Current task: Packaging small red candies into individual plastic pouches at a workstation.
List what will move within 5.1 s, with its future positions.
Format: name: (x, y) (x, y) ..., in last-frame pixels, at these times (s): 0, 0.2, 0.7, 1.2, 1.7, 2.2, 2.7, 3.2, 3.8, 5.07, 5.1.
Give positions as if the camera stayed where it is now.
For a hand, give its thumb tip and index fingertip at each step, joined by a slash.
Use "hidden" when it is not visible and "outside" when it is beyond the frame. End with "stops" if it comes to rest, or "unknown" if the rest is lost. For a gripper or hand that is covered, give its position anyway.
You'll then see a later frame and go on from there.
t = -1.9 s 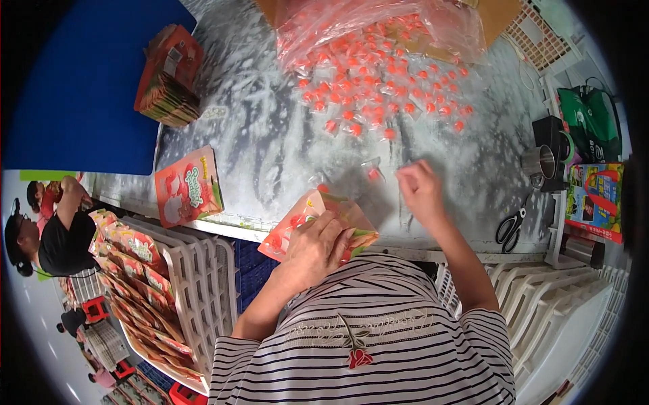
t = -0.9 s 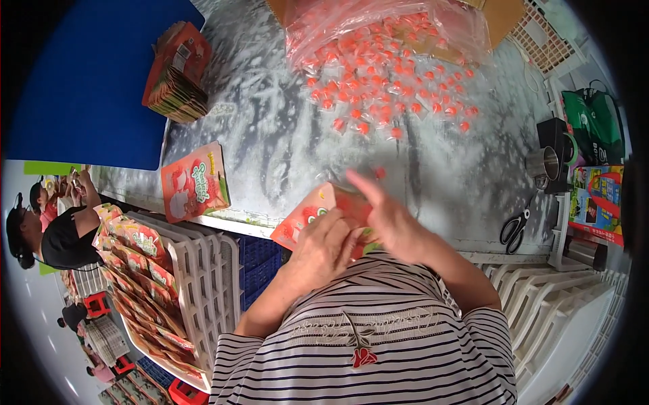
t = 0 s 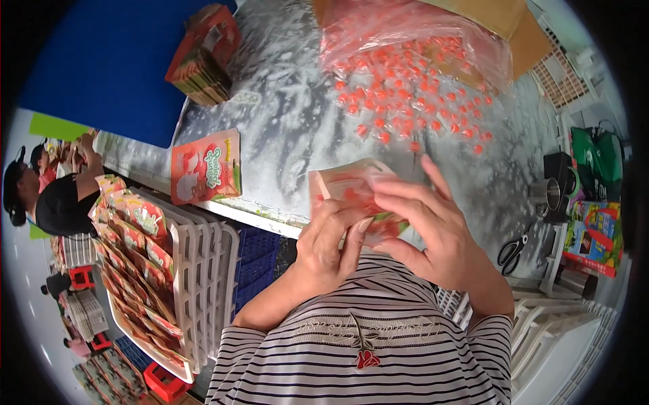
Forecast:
red Peeled Fudge pouch: (353, 200) (360, 203) (382, 228) (405, 248) (394, 241) (363, 223) (366, 222) (368, 221) (373, 214) (96, 316) (99, 310)
left hand: (368, 225)/(370, 213) (367, 234)/(367, 211) (367, 229)/(381, 206) (390, 248)/(408, 219) (383, 230)/(397, 208) (327, 197)/(348, 195) (341, 199)/(350, 199) (354, 198)/(359, 191) (341, 184)/(350, 194) (109, 313)/(92, 310) (113, 308)/(97, 306)
right hand: (381, 230)/(381, 200) (403, 237)/(400, 224) (405, 266)/(409, 236) (423, 274)/(411, 249) (410, 244)/(412, 233) (395, 204)/(389, 192) (398, 194)/(391, 190) (386, 198)/(378, 190) (406, 193)/(403, 196) (234, 218)/(226, 208) (244, 211)/(239, 203)

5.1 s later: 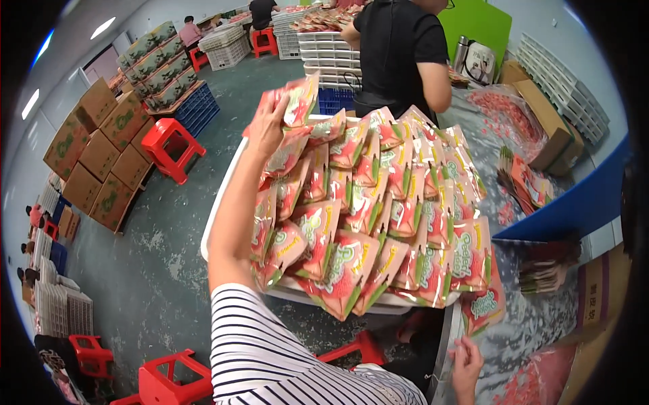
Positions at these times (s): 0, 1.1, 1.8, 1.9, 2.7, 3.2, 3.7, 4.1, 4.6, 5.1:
red Peeled Fudge pouch: (484, 304) (484, 304) (461, 270) (460, 270) (451, 367) (447, 386) (435, 386) (425, 394) (433, 404) (429, 403)
left hand: (294, 128)/(296, 100) (489, 280)/(509, 251) (466, 309)/(474, 293) (462, 310)/(467, 300) (460, 399)/(455, 399) outside outside outside outside outside
right hand: (457, 348)/(461, 338) (442, 386)/(440, 381) outside outside outside/(455, 403) outside outside outside (474, 400)/(490, 396) outside

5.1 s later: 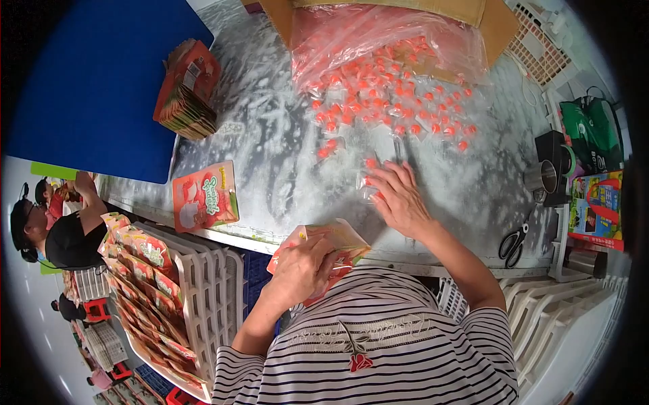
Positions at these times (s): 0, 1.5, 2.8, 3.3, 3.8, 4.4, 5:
handful of wrapped red candies: (373, 174) (349, 206) hidden hidden hidden hidden hidden
handful of wrapped red candies: hidden hidden (333, 114) (360, 180) (389, 201) (414, 188) (338, 209)
left hand: (335, 256)/(332, 249) (346, 249)/(342, 240) (325, 257)/(324, 248) (330, 258)/(324, 251) (320, 255)/(317, 248) (337, 244)/(332, 242) (343, 245)/(343, 238)
right hand: (374, 199)/(369, 179) (353, 190)/(343, 187) (305, 140)/(315, 105) (353, 195)/(346, 176) (401, 213)/(408, 172) (399, 186)/(400, 181) (340, 215)/(333, 196)

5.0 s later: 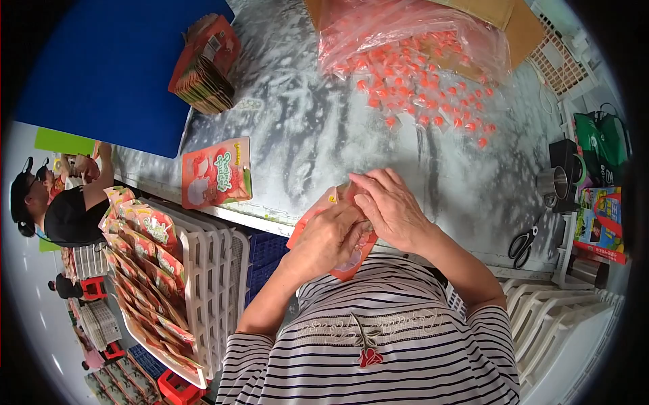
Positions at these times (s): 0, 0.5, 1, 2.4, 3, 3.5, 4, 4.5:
red Peeled Fudge pouch: (333, 229) (346, 216) (326, 210) (339, 215) (338, 211) (338, 213) (342, 211) (327, 215)
handful of wrapped red candies: hidden hidden hidden (425, 108) (411, 158) (414, 158) (445, 161) (363, 179)
left hand: (362, 230)/(362, 223) (359, 227)/(356, 222) (326, 219)/(326, 212) (333, 227)/(331, 224) (336, 225)/(334, 220) (335, 225)/(333, 221) (351, 225)/(344, 223) (354, 225)/(350, 217)
right hand: (361, 198)/(355, 178) (385, 189)/(376, 170) (392, 214)/(391, 203) (416, 115)/(420, 97) (422, 148)/(423, 130) (404, 159)/(415, 135) (433, 153)/(431, 151) (353, 183)/(353, 156)

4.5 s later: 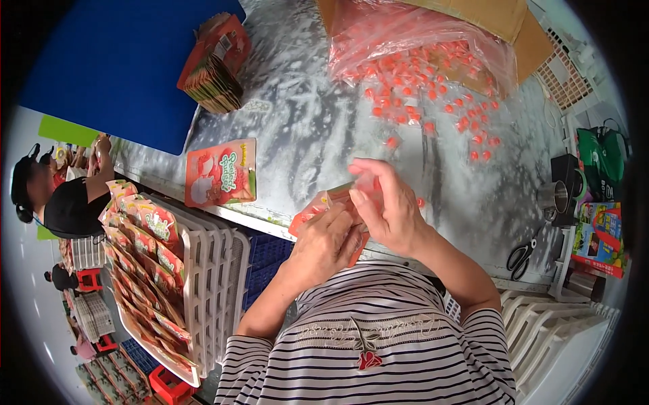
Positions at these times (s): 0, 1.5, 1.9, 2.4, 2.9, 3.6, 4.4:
red Peeled Fudge pouch: (330, 221) (328, 221) (311, 253) (342, 213) (320, 232) (359, 235) (362, 233)
left hand: (357, 231)/(353, 224) (370, 235)/(360, 225) (316, 244)/(320, 212) (325, 214)/(328, 216) (291, 215)/(314, 219) (317, 199)/(339, 211) (338, 207)/(343, 209)
right hand: (357, 190)/(358, 164) (379, 224)/(374, 216) (349, 247)/(328, 234) (347, 236)/(346, 228) (343, 195)/(336, 170) (385, 198)/(376, 195) (376, 206)/(369, 198)

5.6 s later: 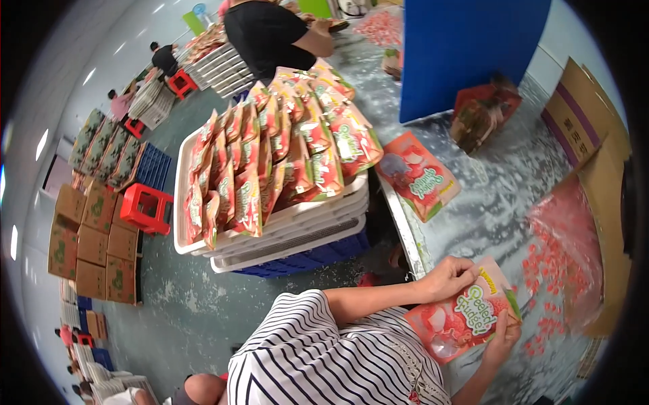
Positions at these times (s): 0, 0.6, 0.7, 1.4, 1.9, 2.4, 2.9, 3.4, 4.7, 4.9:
red Peeled Fudge pouch: (467, 312) (413, 186) (342, 131) (208, 133) hidden hidden hidden hidden hidden hidden
red Peeled Fudge pouch: (418, 175) (418, 175) (418, 175) (418, 175) (418, 175) (408, 171) (417, 182) (445, 239) (411, 266) (419, 279)
left hand: (476, 273)/(470, 279) (394, 229)/(388, 167) (315, 164)/(308, 115) (210, 147)/(204, 130) (342, 122)/(349, 100) (413, 210)/(415, 197) (424, 216)/(416, 219) (444, 287)/(438, 284) (421, 308)/(431, 303) (424, 307)/(435, 303)
right hand: (501, 311)/(492, 314) (409, 246)/(404, 232) (382, 241)/(377, 221) (469, 283)/(465, 283) (453, 279)/(450, 275) (441, 291)/(439, 284) (443, 292)/(440, 286) (463, 278)/(455, 278) (433, 306)/(429, 300) (434, 312)/(434, 296)

